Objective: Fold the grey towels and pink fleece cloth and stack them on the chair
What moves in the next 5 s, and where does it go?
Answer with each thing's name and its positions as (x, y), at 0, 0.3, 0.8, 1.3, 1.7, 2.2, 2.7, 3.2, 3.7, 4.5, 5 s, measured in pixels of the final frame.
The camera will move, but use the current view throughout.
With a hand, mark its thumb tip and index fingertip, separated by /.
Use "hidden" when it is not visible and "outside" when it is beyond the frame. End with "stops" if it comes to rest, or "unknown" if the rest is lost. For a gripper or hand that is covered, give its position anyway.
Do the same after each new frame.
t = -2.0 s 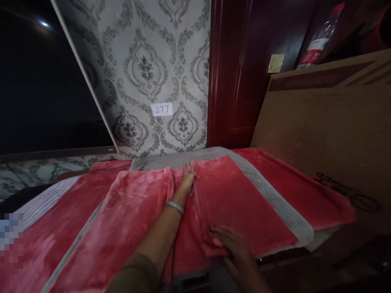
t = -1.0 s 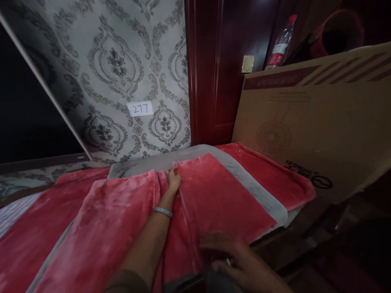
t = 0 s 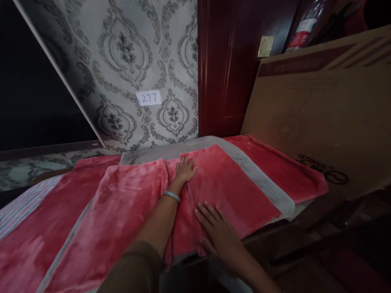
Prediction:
left hand: (197, 167)/(193, 160) (199, 171)/(198, 164) (197, 191)/(202, 180) (191, 204)/(196, 194) (152, 264)/(165, 237) (171, 265)/(183, 259) (172, 248)/(176, 246) (174, 264)/(182, 257) (176, 264)/(183, 258) (150, 260)/(158, 243) (151, 257)/(159, 252)
right hand: (199, 240)/(194, 213) (216, 228)/(204, 210) (208, 206)/(204, 193) (209, 226)/(200, 212) (191, 254)/(181, 238) (192, 234)/(184, 235) (185, 249)/(180, 237) (196, 254)/(191, 258) (196, 256)/(190, 259) (175, 190)/(172, 184) unknown

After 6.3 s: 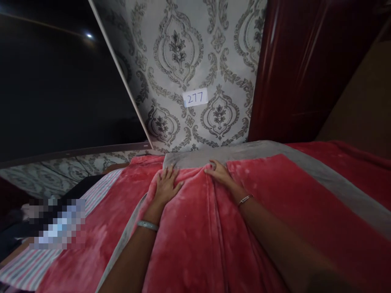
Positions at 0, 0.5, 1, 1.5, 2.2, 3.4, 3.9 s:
pink fleece cloth: (227, 224) (226, 222) (229, 220) (233, 220) (236, 220) stops
left hand: (183, 182)/(179, 170) (215, 207)/(210, 184) outside/(235, 250) outside/(219, 276) outside (173, 179)/(170, 173) (177, 201)/(174, 188)
right hand: (208, 169)/(209, 161) (209, 170)/(208, 163) (208, 172)/(209, 166) (208, 176)/(211, 166) (214, 175)/(212, 166) (201, 188)/(205, 175) (198, 223)/(202, 194)

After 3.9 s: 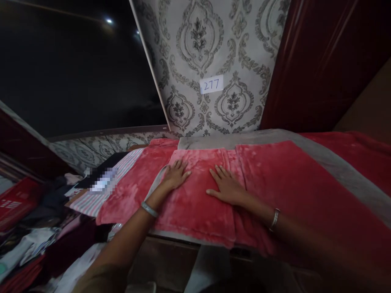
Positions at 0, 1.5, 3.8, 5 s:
pink fleece cloth: (239, 191) (235, 191) (269, 184) (275, 199)
left hand: (190, 172)/(187, 163) (159, 189)/(157, 185) (323, 124)/(327, 114) (290, 135)/(276, 143)
right hand: (206, 187)/(210, 168) (245, 200)/(246, 181) (344, 151)/(294, 149) outside/(371, 208)

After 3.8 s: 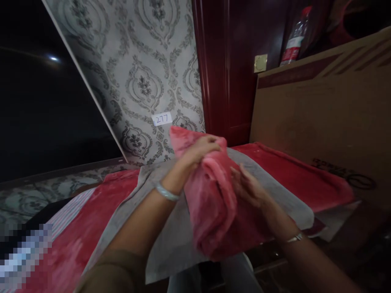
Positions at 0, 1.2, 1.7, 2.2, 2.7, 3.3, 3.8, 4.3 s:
pink fleece cloth: (215, 195) (228, 205) (231, 203) (227, 198) (216, 161) (200, 199) (201, 202) (201, 202)
left hand: (219, 149)/(221, 143) (224, 153)/(219, 160) unknown
right hand: (236, 163)/(218, 165) (274, 200)/(267, 194) (279, 209)/(278, 205) (274, 211)/(275, 206) (271, 155)/(270, 150) (260, 216)/(247, 209) (261, 237)/(252, 220) (217, 220)/(214, 202)

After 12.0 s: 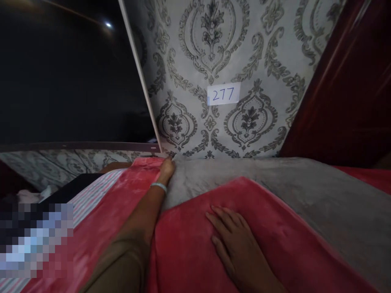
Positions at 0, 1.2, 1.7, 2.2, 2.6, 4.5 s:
pink fleece cloth: (235, 248) (235, 248) (235, 248) (235, 248) (224, 256) outside
left hand: (174, 163)/(173, 161) (130, 236)/(139, 223) (150, 216)/(145, 230) unknown
right hand: (215, 234)/(204, 215) (216, 231)/(207, 214) (241, 242)/(232, 213) (248, 242)/(242, 214) (274, 248)/(267, 216) unknown

